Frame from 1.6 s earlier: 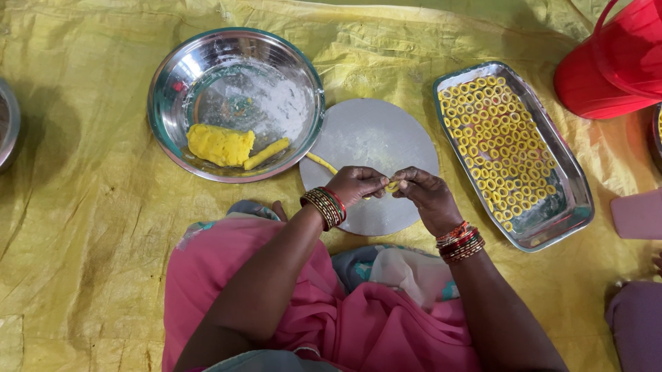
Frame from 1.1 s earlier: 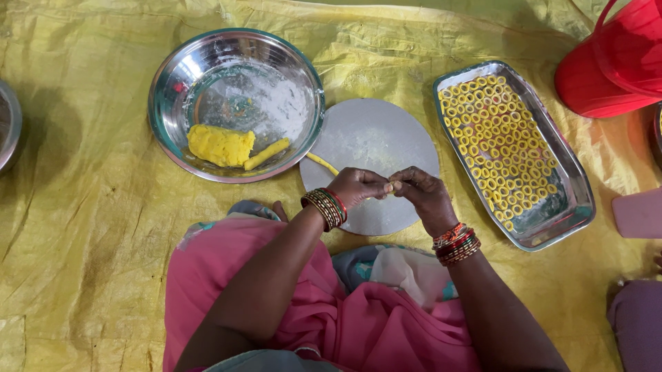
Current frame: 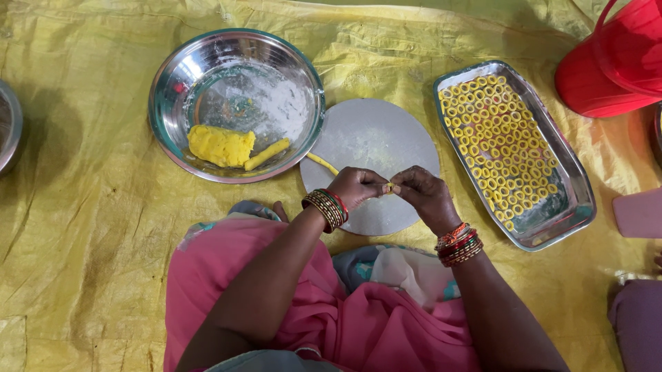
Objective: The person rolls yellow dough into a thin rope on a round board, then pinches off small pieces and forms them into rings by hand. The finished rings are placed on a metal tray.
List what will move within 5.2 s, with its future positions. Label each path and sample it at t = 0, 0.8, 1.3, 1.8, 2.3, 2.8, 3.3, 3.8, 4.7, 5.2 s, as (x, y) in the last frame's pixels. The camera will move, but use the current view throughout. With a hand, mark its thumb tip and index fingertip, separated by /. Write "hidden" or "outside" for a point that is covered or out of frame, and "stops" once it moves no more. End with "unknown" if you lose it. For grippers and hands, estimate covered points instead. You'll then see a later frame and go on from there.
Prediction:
right hand: (395, 190)/(394, 184) (392, 191)/(389, 176) (387, 192)/(392, 184) (389, 190)/(390, 179) (390, 188)/(388, 188) (395, 189)/(389, 190) (400, 186)/(390, 190) (400, 184)/(391, 188) (406, 180)/(392, 183) (395, 193)/(386, 190)

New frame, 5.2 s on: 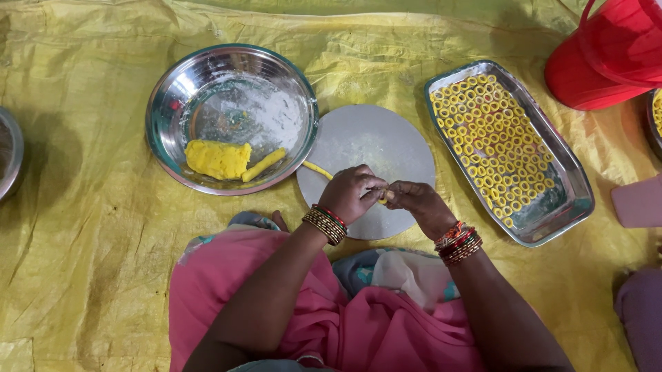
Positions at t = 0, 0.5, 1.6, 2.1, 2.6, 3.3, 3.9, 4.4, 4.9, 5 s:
left hand: (380, 193)/(385, 186) (381, 194)/(382, 187) (378, 191)/(378, 187) (380, 194)/(378, 189) (383, 198)/(384, 186) (382, 195)/(378, 189) (372, 189)/(369, 188) (367, 179)/(365, 176) (366, 169)/(365, 172) (368, 170)/(366, 172)
right hand: (390, 195)/(382, 193) (391, 190)/(383, 194) (385, 194)/(385, 192) (397, 182)/(386, 195) (394, 188)/(382, 191) (393, 182)/(383, 189) (384, 188)/(378, 188) (491, 189)/(489, 191) (535, 247)/(540, 246) (535, 248)/(540, 246)

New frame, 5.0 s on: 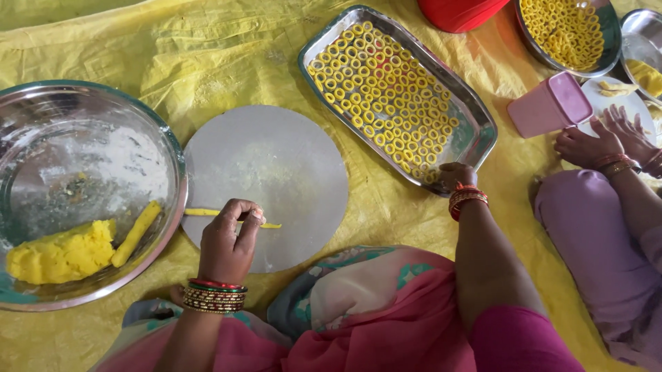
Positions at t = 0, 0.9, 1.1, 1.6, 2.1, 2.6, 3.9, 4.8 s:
left hand: (257, 211)/(256, 212) (262, 216)/(260, 214) (261, 216)/(258, 214) (259, 214)/(255, 217) (251, 210)/(245, 222) (253, 207)/(257, 205) (119, 164)/(120, 169) (233, 204)/(237, 222)
right hand: (446, 184)/(450, 180) (447, 167)/(448, 165) (448, 177)/(450, 172) (444, 172)/(447, 161) (449, 171)/(448, 157) (413, 146)/(413, 137) (270, 216)/(265, 208) (275, 200)/(254, 213)

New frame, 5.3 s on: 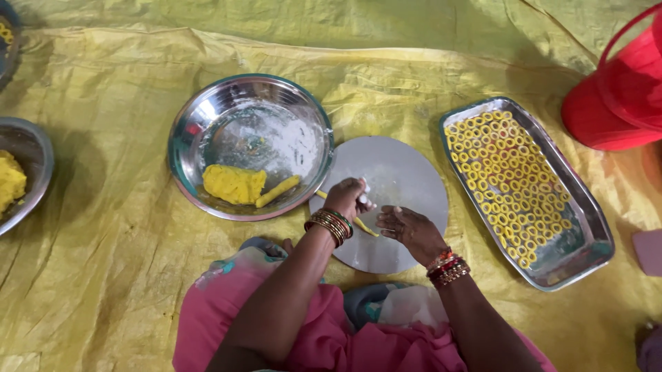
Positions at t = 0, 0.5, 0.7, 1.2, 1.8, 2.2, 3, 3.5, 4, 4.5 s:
long thin yellow dough rope: (358, 221) (358, 221) (358, 221) (358, 221) (357, 211) (364, 211) (370, 208) (373, 206) (375, 196) (372, 193)
left hand: (363, 179)/(364, 189) (299, 138)/(304, 133) (293, 137)/(299, 125) (316, 139)/(307, 142) (353, 197)/(350, 190) (352, 199)/(352, 197) (361, 174)/(357, 165) (361, 184)/(358, 184) (359, 190)/(357, 189) (362, 190)/(358, 188)
right hand: (399, 208)/(383, 209) (397, 215)/(385, 217) (396, 216)/(385, 218) (391, 224)/(392, 222) (385, 218)/(384, 215) (386, 217)/(385, 213) (368, 182)/(380, 156) (380, 191)/(388, 169) (382, 163)/(397, 146) (372, 161)/(385, 140)

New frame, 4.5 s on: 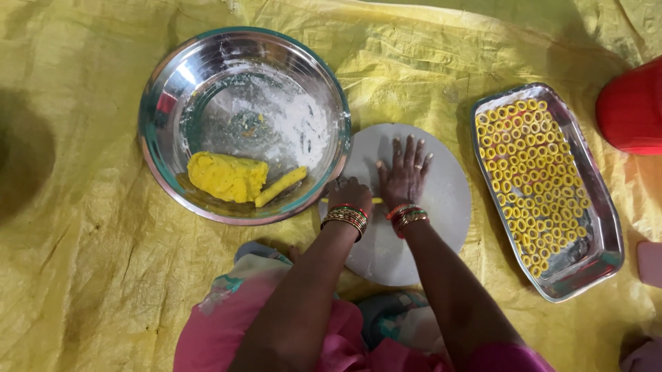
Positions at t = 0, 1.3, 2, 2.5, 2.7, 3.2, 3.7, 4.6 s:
long thin yellow dough rope: (376, 200) (381, 201) (386, 211) (382, 190) (383, 206) (384, 211) (384, 202) (386, 202)
right hand: (381, 163)/(399, 138) (390, 157)/(412, 132) (410, 195)/(420, 172) (379, 195)/(399, 165) (380, 226)/(398, 192) (395, 180)/(414, 154) (402, 192)/(415, 164) (411, 184)/(428, 160)

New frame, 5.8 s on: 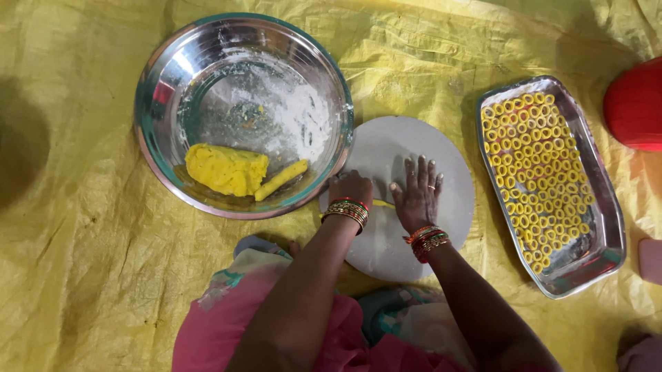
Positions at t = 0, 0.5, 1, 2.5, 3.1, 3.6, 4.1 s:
long thin yellow dough rope: (382, 203) (387, 202) (391, 204) (395, 204) (398, 193) (398, 189) (392, 188)
left hand: (365, 188)/(362, 184) (365, 191)/(362, 188) (362, 186)/(359, 185) (390, 210)/(392, 195) (391, 192)/(386, 186) (385, 186)/(383, 184) (384, 190)/(387, 195)
right hand: (392, 186)/(410, 159) (402, 160)/(423, 135) (424, 196)/(439, 170) (413, 211)/(410, 208) (404, 212)/(401, 210) (422, 196)/(406, 200) (399, 198)/(397, 186)

